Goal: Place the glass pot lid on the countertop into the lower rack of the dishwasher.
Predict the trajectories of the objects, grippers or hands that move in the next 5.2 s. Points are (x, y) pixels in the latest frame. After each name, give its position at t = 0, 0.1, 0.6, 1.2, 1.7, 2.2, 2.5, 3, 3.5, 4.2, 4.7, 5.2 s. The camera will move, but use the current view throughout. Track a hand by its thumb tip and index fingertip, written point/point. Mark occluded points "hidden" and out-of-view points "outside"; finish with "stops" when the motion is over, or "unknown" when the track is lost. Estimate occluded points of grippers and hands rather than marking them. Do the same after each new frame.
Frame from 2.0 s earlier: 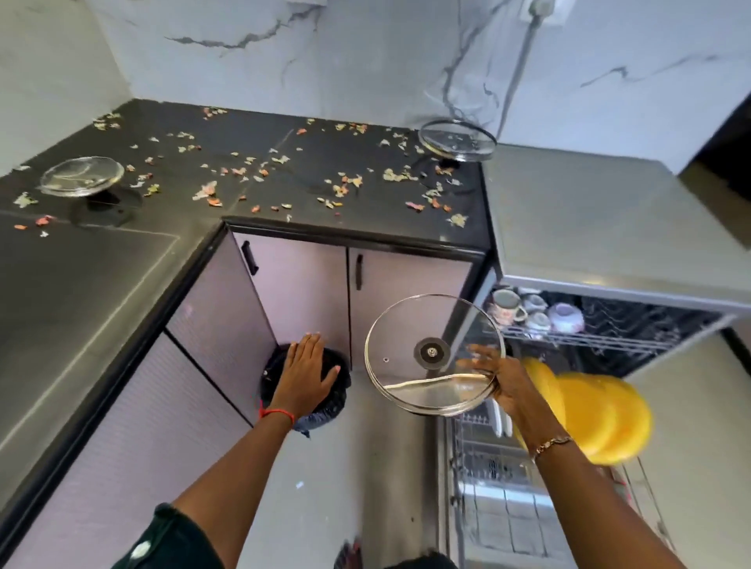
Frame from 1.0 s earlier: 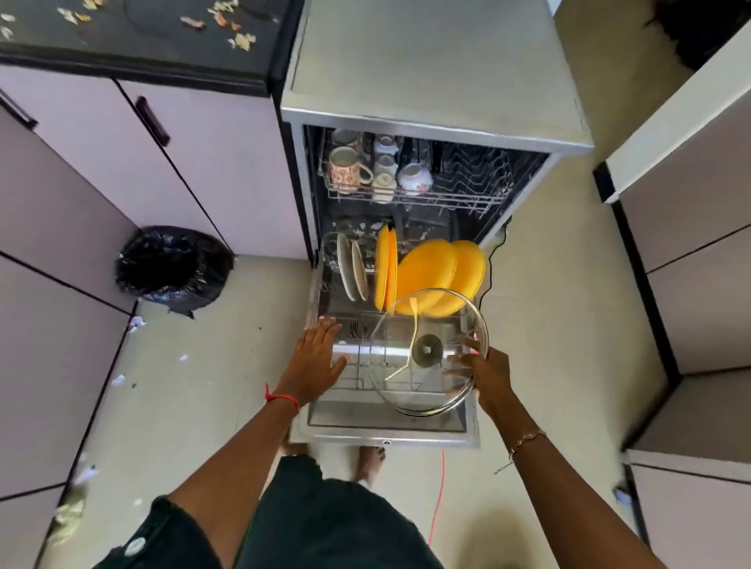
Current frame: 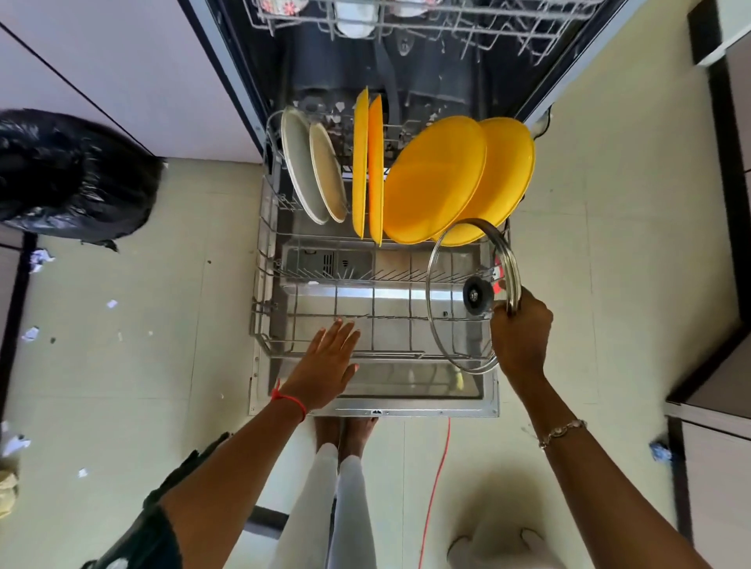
large glass pot lid: (472, 296) (466, 296) (453, 291) (446, 293) (427, 293) (426, 291) (426, 292) (430, 317) stops
left hand: (355, 359)/(357, 322) (358, 358)/(360, 324) (356, 355)/(371, 324) (349, 359)/(373, 325) (347, 358)/(371, 323) (362, 357)/(366, 324) (361, 353)/(364, 315) (312, 356)/(316, 299) outside unknown
right hand: (505, 305)/(497, 306) (498, 302)/(492, 304) (475, 290)/(474, 292) (461, 286)/(465, 292) (437, 288)/(442, 289) (423, 286)/(450, 281) (421, 295)/(450, 268) (360, 343)/(359, 312) outside/(15, 247) unknown

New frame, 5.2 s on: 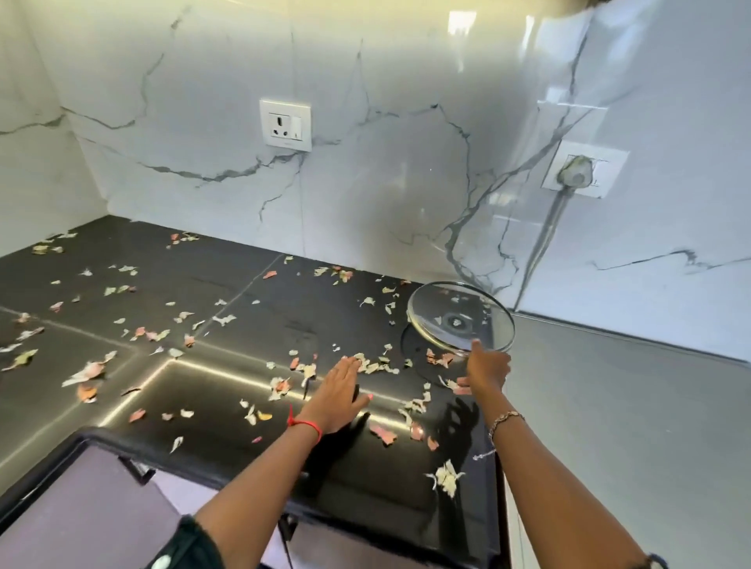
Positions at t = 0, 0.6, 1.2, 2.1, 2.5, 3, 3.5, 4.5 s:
large glass pot lid: (460, 319) (461, 321) (456, 332) (454, 530) outside outside outside outside
left hand: (371, 389)/(358, 352) (373, 388)/(357, 351) (371, 388)/(354, 347) outside outside outside outside outside
right hand: (474, 340)/(487, 356) (467, 345)/(467, 341) (467, 359)/(471, 351) outside outside outside outside outside

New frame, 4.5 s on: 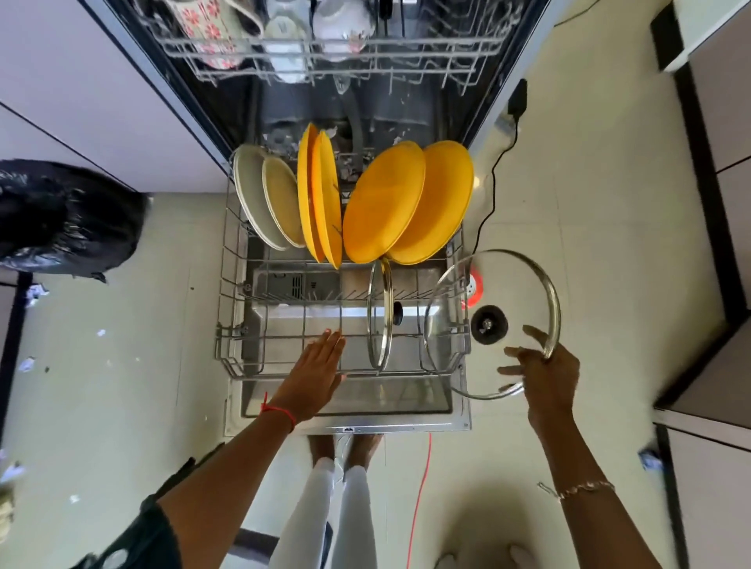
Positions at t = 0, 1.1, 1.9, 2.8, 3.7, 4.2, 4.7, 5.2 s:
large glass pot lid: (490, 324) (456, 311) (446, 316) (426, 313) (416, 313) (419, 301) hidden hidden
left hand: (342, 367)/(341, 329) (329, 375)/(353, 343) (327, 375)/(351, 345) (329, 375)/(354, 348) (346, 374)/(347, 340) (287, 344)/(286, 301) outside outside
right hand: (523, 360)/(521, 331) (478, 309)/(478, 306) (464, 309)/(468, 311) (438, 310)/(444, 308) (413, 313)/(443, 295) (344, 313)/(355, 271) (34, 276)/(44, 230) outside

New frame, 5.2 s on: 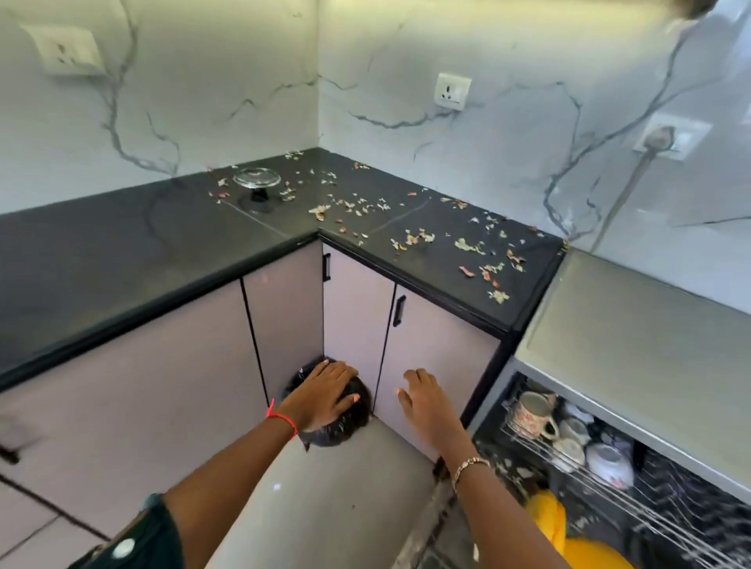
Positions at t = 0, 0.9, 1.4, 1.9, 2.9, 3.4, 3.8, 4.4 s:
small glass pot lid: (257, 178) (257, 178) (257, 178) (257, 178) (286, 175) (324, 198) (346, 225) (357, 339)
left hand: (357, 391)/(357, 365) (260, 239)/(262, 230) (257, 207)/(254, 199) (261, 208)/(247, 198) (260, 208)/(249, 198) (290, 220)/(281, 206) (307, 247)/(302, 230) (304, 337)/(300, 309)
right hand: (400, 386)/(405, 373) (330, 213)/(334, 227) (308, 178)/(311, 192) (282, 171)/(286, 178) (300, 182)/(298, 178) (339, 203)/(339, 197) (362, 230)/(359, 223) (373, 349)/(375, 337)

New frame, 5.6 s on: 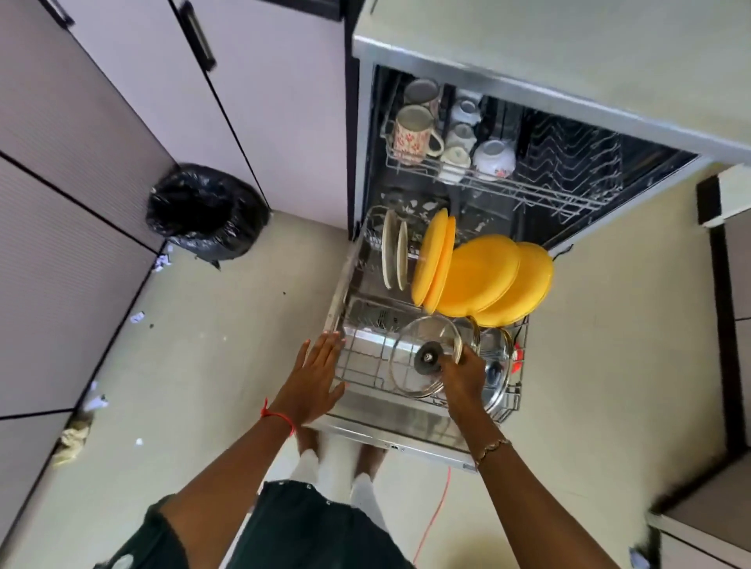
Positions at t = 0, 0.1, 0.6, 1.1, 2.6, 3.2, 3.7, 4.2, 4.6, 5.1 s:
small glass pot lid: (425, 355) (438, 362) (429, 354) (412, 351) (441, 207) stops
lower dishwasher wire rack: (432, 323) (432, 323) (432, 323) (432, 323) (425, 314) (430, 294) (440, 250) (449, 222) (451, 215) (453, 210)
left hand: (345, 379)/(341, 336) (356, 384)/(353, 343) (369, 382)/(369, 353) (364, 382)/(370, 359) (399, 415)/(410, 394) (407, 372)/(417, 363) (431, 293)/(434, 290) (437, 252)/(439, 252) (440, 234)/(445, 232) (442, 212)/(447, 211)
right hand: (440, 356)/(442, 346) (453, 358)/(453, 357) (440, 346)/(439, 354) (418, 339)/(421, 346) (434, 412)/(424, 390) (439, 364)/(427, 348) (448, 299)/(440, 289) (461, 261)/(452, 251) (467, 243)/(456, 234) (471, 221)/(461, 214)

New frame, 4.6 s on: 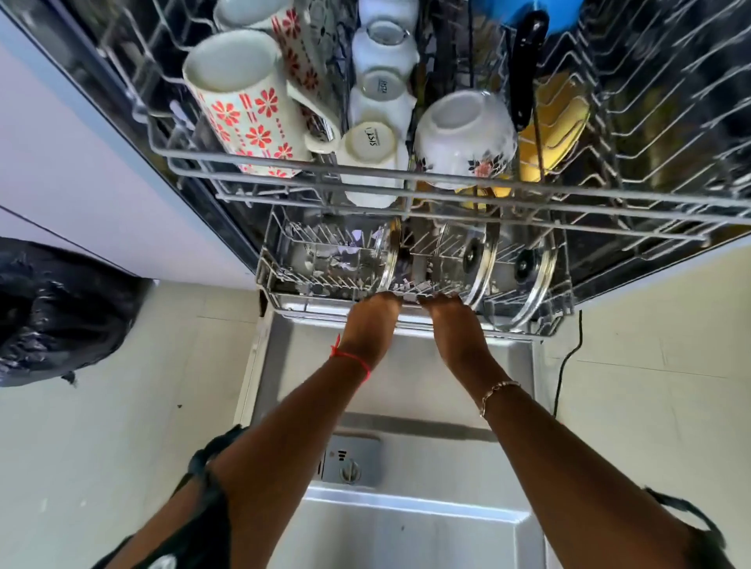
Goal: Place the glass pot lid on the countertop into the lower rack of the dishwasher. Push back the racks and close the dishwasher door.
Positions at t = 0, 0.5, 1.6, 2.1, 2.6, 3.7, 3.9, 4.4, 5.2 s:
stainless steel dishwasher door: (399, 475) (399, 475) (399, 475) (399, 475) (391, 428) (396, 454) (395, 450) (429, 396) (451, 257)
left hand: (386, 299)/(398, 291) (385, 256)/(396, 250) (360, 505)/(353, 445) outside outside outside outside outside unknown
right hand: (441, 308)/(419, 290) (443, 262)/(423, 250) (397, 481)/(404, 428) outside outside outside outside unknown

